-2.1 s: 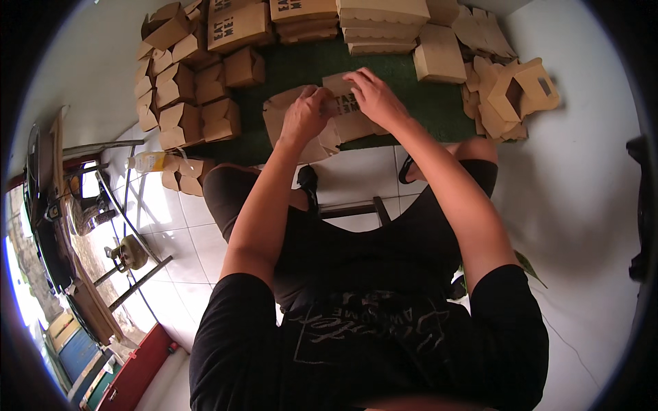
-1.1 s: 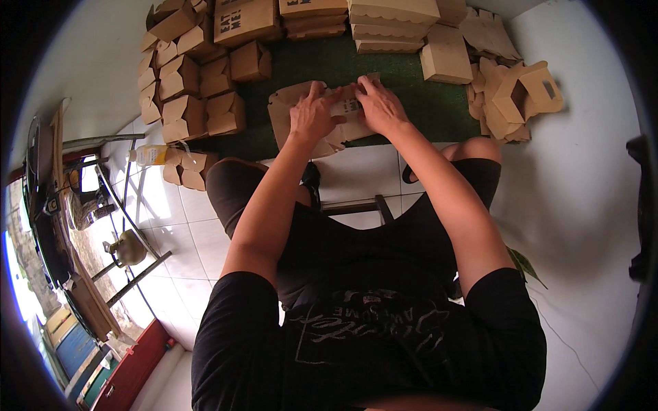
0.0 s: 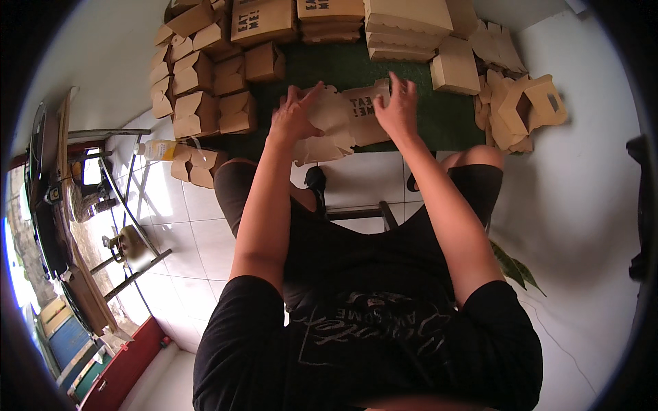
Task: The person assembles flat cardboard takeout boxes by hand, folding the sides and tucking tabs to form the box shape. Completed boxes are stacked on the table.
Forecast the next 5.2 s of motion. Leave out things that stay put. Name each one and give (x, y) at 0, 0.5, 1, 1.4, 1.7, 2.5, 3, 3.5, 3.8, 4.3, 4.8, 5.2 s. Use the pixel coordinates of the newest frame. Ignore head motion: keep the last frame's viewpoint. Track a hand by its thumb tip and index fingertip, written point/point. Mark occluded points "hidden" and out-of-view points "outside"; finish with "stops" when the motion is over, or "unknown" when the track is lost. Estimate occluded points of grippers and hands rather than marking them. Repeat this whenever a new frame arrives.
brown cardboard takeout box blank printed EAT ME!: (339, 120) (346, 119) (357, 109) (358, 116) (361, 117) (348, 133) (352, 128) (354, 122) (358, 119) (358, 122) (359, 135) (363, 142)
left hand: (319, 137)/(322, 85) (319, 127)/(322, 82) (324, 99)/(320, 87) (324, 117)/(321, 97) (321, 118)/(331, 109) (327, 120)/(309, 107) (335, 110)/(335, 89) (332, 101)/(326, 82) (334, 96)/(333, 75) (341, 98)/(342, 77) (344, 94)/(339, 95) (345, 101)/(340, 99)
right hand: (378, 99)/(392, 76) (393, 115)/(402, 109) (396, 113)/(404, 111) (376, 139)/(389, 143) (367, 142)/(369, 142) (374, 154)/(371, 134) (372, 130)/(376, 123) (385, 117)/(400, 105) (394, 89)/(400, 72) (364, 55)/(359, 60) (353, 89)/(353, 80) (359, 97)/(360, 87)

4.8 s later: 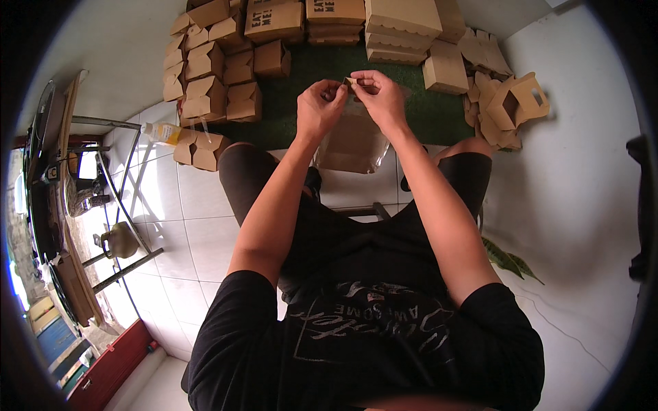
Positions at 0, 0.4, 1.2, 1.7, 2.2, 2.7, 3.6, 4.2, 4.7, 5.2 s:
left hand: (345, 87)/(340, 89) (345, 95)/(340, 94) (337, 129)/(330, 107) (317, 100)/(309, 86) (357, 151)/(364, 103) (365, 159)/(371, 111) (364, 143)/(369, 104) (370, 145)/(371, 102) (372, 154)/(368, 95) (372, 145)/(364, 94)
right hand: (352, 84)/(352, 77) (357, 92)/(358, 84) (375, 88)/(376, 83) (401, 93)/(403, 89) (384, 117)/(379, 102) (377, 143)/(381, 106) (389, 125)/(391, 103) (398, 120)/(407, 116) (400, 112)/(402, 110) (400, 100)/(401, 100)

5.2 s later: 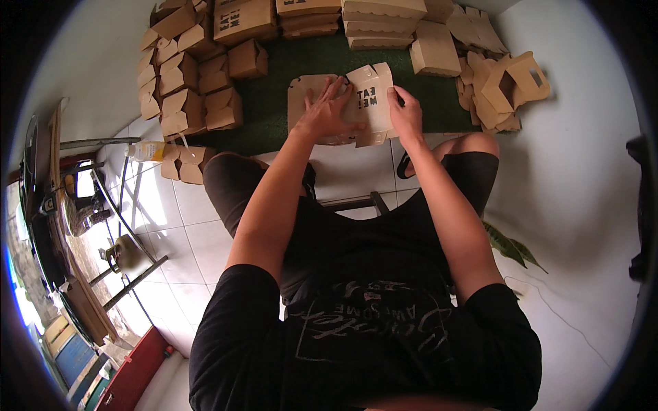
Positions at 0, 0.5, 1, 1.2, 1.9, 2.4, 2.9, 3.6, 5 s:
brown cardboard takeout box blank printed EAT ME!: (345, 107) (340, 107) (325, 110) (321, 111) (326, 113) (324, 112) (326, 112) (325, 111) (352, 113)
left hand: (362, 137)/(349, 84) (358, 142)/(349, 86) (327, 109)/(329, 87) (303, 106)/(303, 91) (330, 105)/(329, 83) unknown
right hand: (388, 88)/(390, 87) (370, 80)/(362, 84) (335, 108)/(335, 85) (330, 111)/(331, 86) (337, 107)/(338, 83) (347, 131)/(347, 108) (354, 150)/(354, 127) (348, 137)/(353, 108) (395, 104)/(417, 92)

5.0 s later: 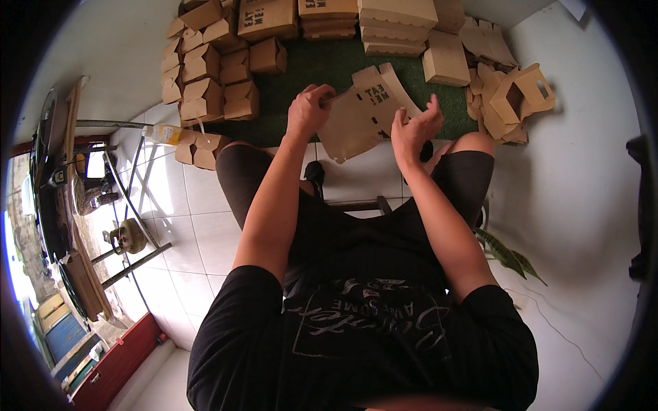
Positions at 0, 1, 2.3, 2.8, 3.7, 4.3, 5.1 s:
brown cardboard takeout box blank printed EAT ME!: (363, 115) (383, 134) (383, 151) (371, 127) (378, 122) (387, 114) (394, 139)
left hand: (328, 103)/(332, 93) (359, 130)/(360, 106) (360, 145)/(360, 135) (368, 156)/(366, 145) (375, 155)/(372, 133) (373, 153)/(371, 138) (358, 156)/(371, 138)
right hand: (405, 109)/(427, 99) (378, 128)/(373, 113) (383, 141)/(385, 129) (384, 146)/(385, 136) (386, 150)/(387, 132) (384, 133)/(393, 113) (385, 140)/(392, 124)

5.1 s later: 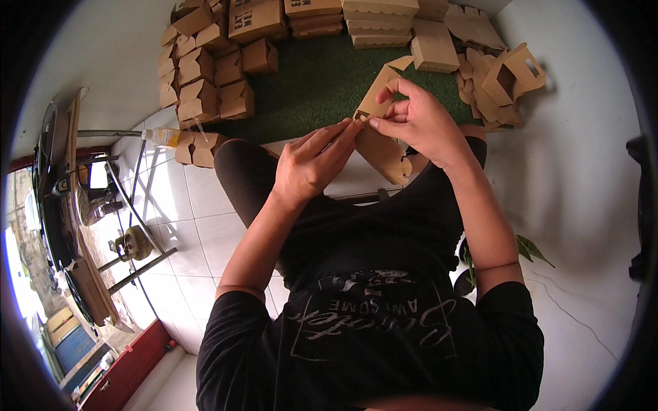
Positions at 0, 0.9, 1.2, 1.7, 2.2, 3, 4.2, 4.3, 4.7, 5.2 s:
brown cardboard takeout box blank printed EAT ME!: (382, 121) (381, 116) (382, 121) (368, 140) (369, 145) (368, 150) (386, 110) (392, 107) (403, 142) (399, 151)
left hand: (348, 141)/(359, 121) (354, 137)/(364, 127) (355, 133)/(355, 122) (346, 143)/(333, 119) (344, 142)/(345, 112) (340, 141)/(343, 120) (357, 126)/(354, 118) (357, 129)/(351, 118) (349, 151)/(342, 129) (352, 145)/(347, 133)
right hand: (373, 123)/(380, 107) (370, 125)/(377, 109) (370, 127)/(376, 112) (364, 138)/(369, 126) (362, 141)/(368, 127) (361, 141)/(360, 120) (372, 121)/(368, 110) (372, 124)/(368, 113) (368, 156)/(355, 150) (375, 132)/(364, 122)

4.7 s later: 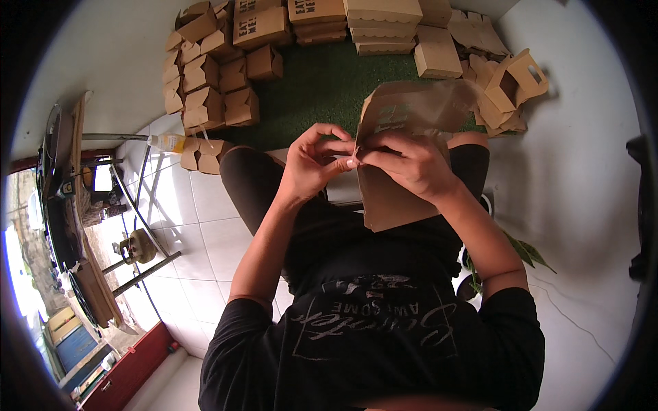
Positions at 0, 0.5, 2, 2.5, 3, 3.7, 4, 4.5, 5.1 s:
brown cardboard takeout box blank printed EAT ME!: (406, 152) (402, 160) (378, 150) (377, 153) (376, 156) (371, 154) (373, 151) (370, 126) (360, 121)
left hand: (353, 160)/(346, 138) (356, 154)/(352, 143) (353, 131)/(361, 116) (356, 128)/(362, 116) (359, 135)/(366, 123) (325, 130)/(320, 121) (339, 133)/(330, 110) (350, 146)/(355, 126) (367, 145)/(342, 121)
right hand: (372, 166)/(359, 160) (379, 142)/(368, 132) (395, 158)/(372, 148) (401, 149)/(391, 109) (393, 129)/(387, 128) (393, 120)/(387, 118) (397, 116)/(388, 114) (390, 104)/(383, 98) (377, 117)/(371, 109)

